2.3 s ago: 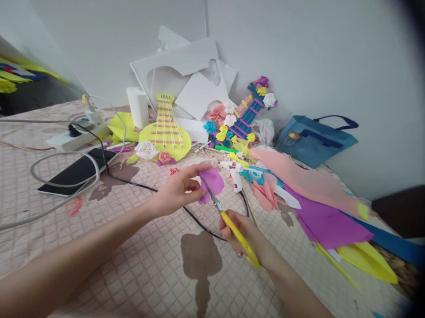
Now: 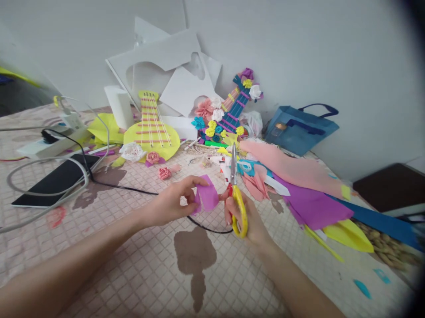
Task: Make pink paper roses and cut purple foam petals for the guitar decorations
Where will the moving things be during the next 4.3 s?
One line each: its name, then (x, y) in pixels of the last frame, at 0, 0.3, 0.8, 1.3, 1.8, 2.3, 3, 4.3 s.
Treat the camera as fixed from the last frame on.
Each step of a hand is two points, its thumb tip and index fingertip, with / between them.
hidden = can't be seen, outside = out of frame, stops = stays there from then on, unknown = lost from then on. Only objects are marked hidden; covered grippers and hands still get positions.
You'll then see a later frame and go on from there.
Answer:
yellow and red scissors: (234, 187) (238, 187) (236, 188) (229, 195) (233, 189) (232, 189) (227, 194) (226, 194)
purple paper piece: (207, 195) (210, 197) (216, 202) (211, 212) (207, 200) (208, 200) (206, 210) (208, 210)
small purple paper scrap: hidden (196, 196) (187, 162) stops
left hand: (196, 205)/(207, 187) (195, 200)/(205, 179) (186, 166)/(186, 150) (209, 206)/(210, 195) (204, 197)/(198, 196) (205, 194)/(200, 197) (203, 191)/(207, 196) (206, 192)/(203, 207)
right hand: (223, 197)/(224, 201) (219, 203)/(226, 199) (219, 205)/(226, 200) (214, 215)/(221, 206) (216, 204)/(223, 199) (217, 205)/(224, 200) (212, 213)/(219, 202) (212, 210)/(217, 206)

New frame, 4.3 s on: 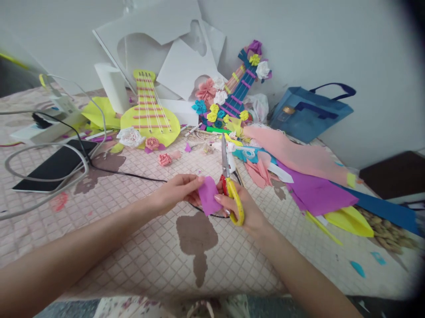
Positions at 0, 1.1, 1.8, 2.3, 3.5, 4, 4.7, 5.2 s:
purple paper piece: (210, 195) (207, 189) (203, 183) (203, 185) (206, 190) (210, 194) (207, 194) (196, 162)
left hand: (207, 178)/(204, 192) (193, 159)/(200, 182) (208, 182)/(204, 185) (197, 159)/(204, 181) (202, 189)/(206, 190) (202, 184)/(206, 176) (212, 193)/(210, 194) (199, 161)/(200, 163)
right hand: (213, 196)/(219, 191) (213, 198)/(219, 191) (216, 189)/(219, 189) (214, 194)/(219, 189) (220, 184)/(217, 190) (215, 193)/(221, 192) (212, 195)/(220, 190) (220, 193)/(211, 195)

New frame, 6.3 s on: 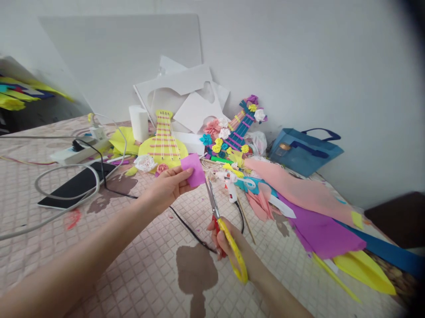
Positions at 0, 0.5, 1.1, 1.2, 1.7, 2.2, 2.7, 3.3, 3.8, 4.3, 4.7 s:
purple paper piece: (194, 170) (195, 174) (196, 173) (195, 173) (195, 173) (195, 173) (196, 175) (198, 179) (199, 180) (201, 184) (201, 185)
left hand: (195, 170)/(192, 173) (197, 173)/(199, 173) (198, 173)/(200, 173) (198, 173)/(200, 173) (197, 173)/(199, 172) (197, 173)/(199, 172) (198, 175)/(201, 174) (200, 179)/(202, 179) (199, 178)/(200, 183) (203, 182)/(204, 187) (201, 182)/(204, 186)
right hand: (215, 233)/(209, 233) (214, 231)/(209, 233) (208, 232)/(211, 234) (207, 232)/(212, 234) (209, 229)/(217, 237) (206, 231)/(214, 237) (214, 231)/(209, 236) (215, 231)/(211, 237) stops

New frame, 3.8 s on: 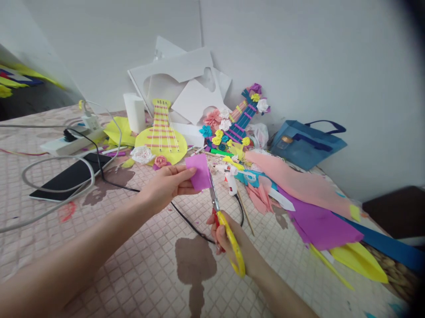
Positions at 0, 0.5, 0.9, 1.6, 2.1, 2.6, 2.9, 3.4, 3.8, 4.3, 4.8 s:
purple paper piece: (199, 172) (201, 177) (200, 177) (200, 177) (202, 179) (204, 184) stops
left hand: (198, 171)/(199, 175) (202, 175)/(203, 180) (201, 174)/(204, 179) (201, 174)/(204, 179) (204, 176)/(205, 183) (207, 182)/(205, 191) (207, 183)/(205, 192) stops

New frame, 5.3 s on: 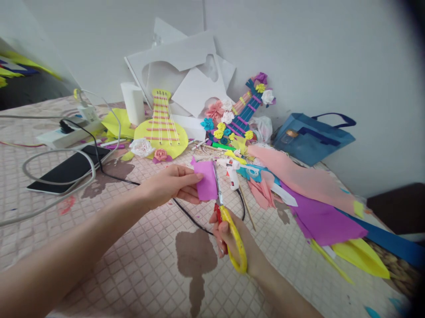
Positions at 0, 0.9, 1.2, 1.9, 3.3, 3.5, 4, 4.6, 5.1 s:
yellow and red scissors: (221, 207) (220, 207) (220, 207) (220, 207) (229, 200) (229, 199) (233, 200) (237, 194) (237, 193)
purple paper piece: (206, 180) (204, 181) (204, 182) (204, 182) (209, 219) (210, 219) (211, 216) (209, 212) (207, 204)
left hand: (208, 179)/(205, 188) (207, 172)/(203, 182) (208, 174)/(204, 184) (207, 174)/(203, 184) (189, 191)/(187, 193) (192, 166)/(195, 166) (211, 201)/(215, 193) (211, 205)/(212, 199) (210, 204)/(200, 206)
right hand: (219, 220)/(211, 224) (219, 220)/(211, 225) (219, 221)/(210, 226) (216, 219)/(212, 226) (218, 218)/(223, 211) (218, 219)/(223, 211) (216, 217)/(223, 208) (219, 209)/(226, 203) (219, 209)/(224, 201)

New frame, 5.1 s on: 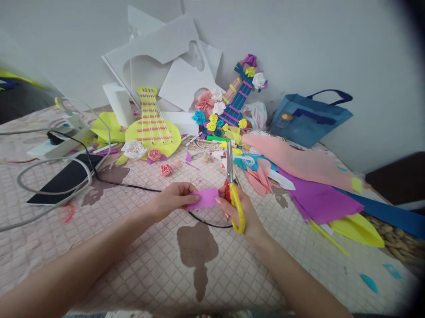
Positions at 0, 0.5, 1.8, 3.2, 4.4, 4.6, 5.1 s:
yellow and red scissors: (232, 185) (232, 185) (237, 185) (230, 186) (227, 187) (229, 186) (225, 191)
purple paper piece: (203, 199) (205, 195) (210, 196) (200, 208) (197, 217) (198, 215) (194, 189)
left hand: (205, 198)/(197, 201) (202, 190)/(198, 196) (199, 188)/(203, 180) (205, 203)/(202, 205) (208, 211)/(202, 212) (210, 212)/(206, 213) (198, 189)/(190, 191)
right hand: (215, 202)/(220, 194) (215, 201)/(221, 193) (217, 201)/(223, 194) (217, 199)/(216, 200) (210, 206)/(214, 198) (211, 204)/(216, 198) (221, 199)/(212, 202)

